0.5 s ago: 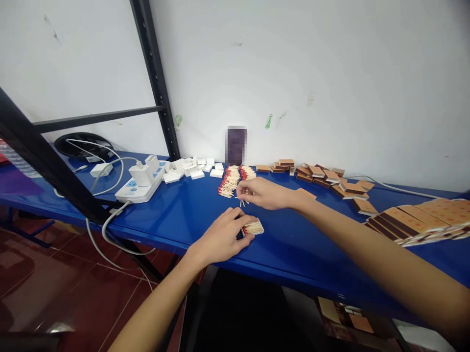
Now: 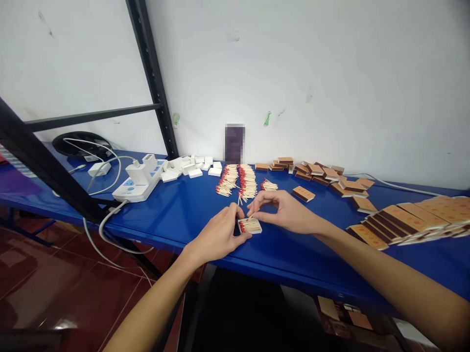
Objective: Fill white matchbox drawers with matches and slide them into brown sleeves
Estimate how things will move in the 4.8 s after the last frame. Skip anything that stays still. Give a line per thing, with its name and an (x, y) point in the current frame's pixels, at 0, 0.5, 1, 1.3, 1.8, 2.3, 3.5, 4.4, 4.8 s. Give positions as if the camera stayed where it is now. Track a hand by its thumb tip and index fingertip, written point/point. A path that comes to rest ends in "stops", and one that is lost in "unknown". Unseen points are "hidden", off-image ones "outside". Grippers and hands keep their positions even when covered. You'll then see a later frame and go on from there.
red-tipped match: (239, 200) (239, 200) (242, 202) (252, 204) (248, 221) hidden hidden hidden hidden
left hand: (252, 234)/(244, 222) (251, 234)/(249, 224) (252, 235)/(249, 228) (252, 235)/(247, 225) (252, 236)/(247, 221) (252, 236)/(250, 225) (251, 235)/(247, 225) (252, 235)/(252, 215) (251, 236)/(251, 207)
right hand: (253, 216)/(255, 215) (248, 200)/(250, 203) (249, 205)/(252, 210) (260, 209)/(264, 212) (255, 225)/(260, 229) (249, 199)/(251, 202) (260, 207)/(261, 211) (258, 210)/(261, 213) (259, 216)/(266, 222)

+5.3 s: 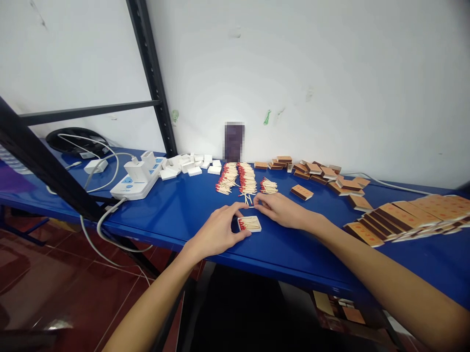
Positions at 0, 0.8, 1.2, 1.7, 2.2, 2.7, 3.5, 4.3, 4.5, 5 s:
red-tipped match: (250, 199) (251, 199) (256, 201) (250, 217) hidden hidden hidden hidden hidden hidden
red-tipped match: (246, 200) (246, 200) (246, 200) (246, 200) (246, 201) (248, 218) hidden hidden hidden hidden
left hand: (251, 232)/(251, 208) (251, 232)/(251, 211) (251, 232)/(251, 211) (252, 232)/(252, 208) (251, 233)/(252, 209) (252, 232)/(249, 203) (251, 231)/(250, 205) (250, 231)/(248, 211) (250, 229)/(244, 218) (250, 230)/(244, 219)
right hand: (256, 206)/(257, 210) (252, 200)/(255, 203) (261, 200)/(254, 202) (252, 212)/(257, 218) (250, 204)/(248, 207) (252, 218)/(256, 222) (255, 203)/(256, 206) (242, 206)/(246, 209) (242, 207)/(246, 211) (253, 196)/(252, 197)

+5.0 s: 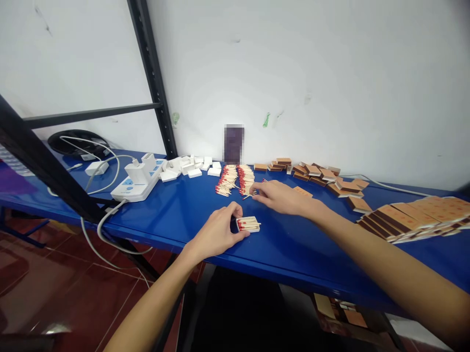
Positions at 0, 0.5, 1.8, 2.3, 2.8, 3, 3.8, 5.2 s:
red-tipped match: hidden (250, 199) (250, 199) (255, 209) (249, 218) (254, 211) (247, 221) hidden
left hand: (250, 231)/(243, 221) (249, 232)/(245, 217) (250, 233)/(252, 213) (250, 234)/(252, 212) (250, 234)/(252, 214) (250, 233)/(251, 212) (250, 234)/(251, 211) (250, 231)/(254, 221)
right hand: (252, 198)/(251, 199) (253, 214)/(257, 219) (256, 205)/(257, 210) (259, 207)/(265, 213) (254, 221)/(265, 226) (259, 209)/(268, 215) (249, 221)/(252, 226) (258, 215)/(254, 218)

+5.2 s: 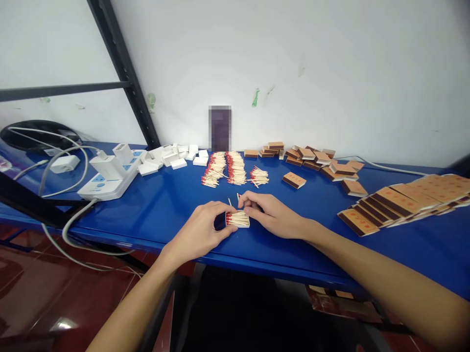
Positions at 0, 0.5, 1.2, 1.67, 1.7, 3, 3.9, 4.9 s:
white matchbox drawer: (238, 220) (240, 219) (240, 221) (240, 221) (240, 221) (240, 223) (241, 228) (234, 230)
brown matchbox sleeve: (295, 180) (295, 180) (295, 180) (295, 180) (295, 180) (271, 229) (262, 229) (247, 232)
red-tipped match: hidden (219, 221) (221, 211) (233, 206) (233, 207) hidden hidden hidden
left hand: (238, 226)/(242, 214) (240, 226)/(244, 211) (217, 210)/(216, 216) (233, 210)/(230, 205) (232, 211)/(230, 204) (236, 230)/(255, 224) (238, 234)/(250, 216) (244, 240)/(225, 242)
right hand: (246, 208)/(242, 211) (243, 209)/(238, 212) (242, 206)/(236, 206) (238, 206)/(238, 209) (239, 205)/(239, 208) (274, 239)/(264, 224) (264, 240)/(259, 224) (248, 243)/(243, 234)

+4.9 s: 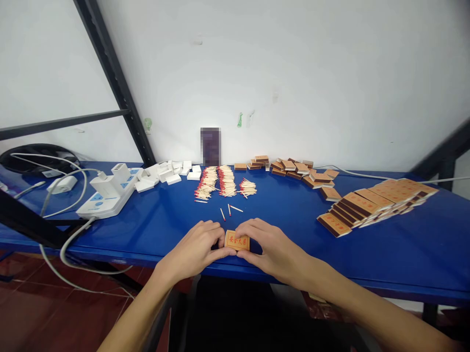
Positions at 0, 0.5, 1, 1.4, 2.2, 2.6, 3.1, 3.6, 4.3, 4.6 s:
brown matchbox sleeve: (238, 241) (341, 220) (334, 223) stops
white matchbox drawer: (194, 176) (194, 176) (194, 176) (192, 178) (226, 234) (221, 239) (221, 239) (221, 239) (223, 235) (223, 233)
red-tipped match: (236, 208) (236, 208) (236, 208) (236, 208) (239, 206) (224, 226) hidden hidden hidden hidden
red-tipped match: (229, 209) (229, 209) (229, 209) (229, 209) (229, 209) (229, 209) (225, 219) (220, 231) hidden hidden
left hand: (236, 248)/(219, 251) (234, 243)/(222, 246) (212, 207)/(209, 215) (192, 180)/(191, 181) (227, 244)/(223, 239) (207, 223)/(204, 226) (192, 219)/(214, 222) (197, 230)/(215, 217) (221, 243)/(220, 234) (222, 243)/(220, 237)
right hand: (239, 251)/(235, 243) (336, 226)/(331, 216) (335, 229)/(334, 221) (279, 211)/(271, 209) (245, 205)/(246, 209) (233, 225)/(235, 230) (229, 215)/(224, 216) (229, 226)/(231, 230) (230, 224)/(233, 228) (236, 205)/(235, 208)

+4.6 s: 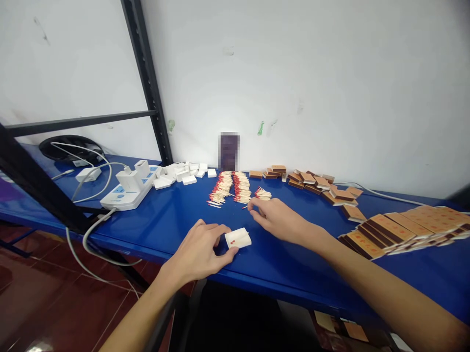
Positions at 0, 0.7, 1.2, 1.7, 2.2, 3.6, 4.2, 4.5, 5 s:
white matchbox drawer: (238, 239) (236, 238) (236, 237) (236, 237) (238, 238) (229, 235) (225, 232) stops
red-tipped match: (246, 206) (238, 230) hidden hidden hidden hidden hidden hidden hidden
red-tipped match: hidden hidden hidden (256, 204) (249, 214) hidden hidden hidden hidden
red-tipped match: hidden hidden hidden (213, 205) (213, 205) (213, 205) (213, 205) (211, 204) (224, 223)
left hand: (236, 248)/(233, 242) (234, 248)/(232, 239) (230, 248)/(233, 232) (232, 247)/(233, 231) (233, 248)/(235, 234) (226, 245)/(224, 238) (220, 240)/(222, 232) stops
right hand: (251, 212)/(249, 215) (243, 230)/(242, 233) (262, 207)/(264, 210) (261, 205)/(263, 208) (257, 217)/(259, 222) (218, 207)/(221, 210) (218, 202)/(218, 205) (215, 203)/(216, 207) (231, 220)/(231, 225)

